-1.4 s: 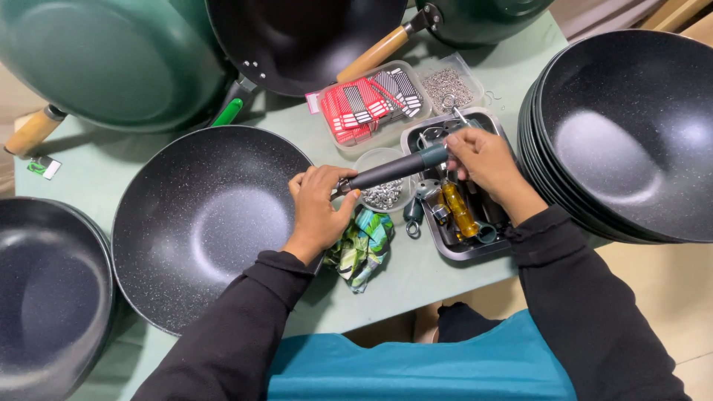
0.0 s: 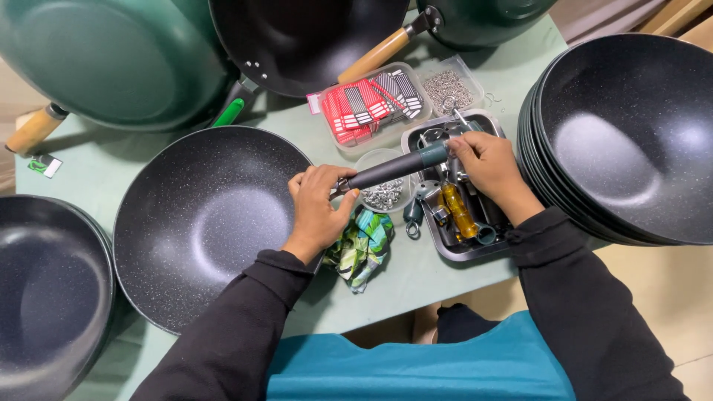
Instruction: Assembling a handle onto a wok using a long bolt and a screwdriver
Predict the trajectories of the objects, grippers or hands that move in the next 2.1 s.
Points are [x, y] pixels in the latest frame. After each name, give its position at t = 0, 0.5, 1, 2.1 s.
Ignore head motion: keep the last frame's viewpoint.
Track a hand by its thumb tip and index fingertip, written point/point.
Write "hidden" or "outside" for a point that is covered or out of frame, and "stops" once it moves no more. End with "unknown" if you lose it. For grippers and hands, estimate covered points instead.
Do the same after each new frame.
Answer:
right hand: [452, 139]/[451, 150] [450, 150]/[450, 133] [451, 136]/[452, 152] [460, 118]/[452, 151]

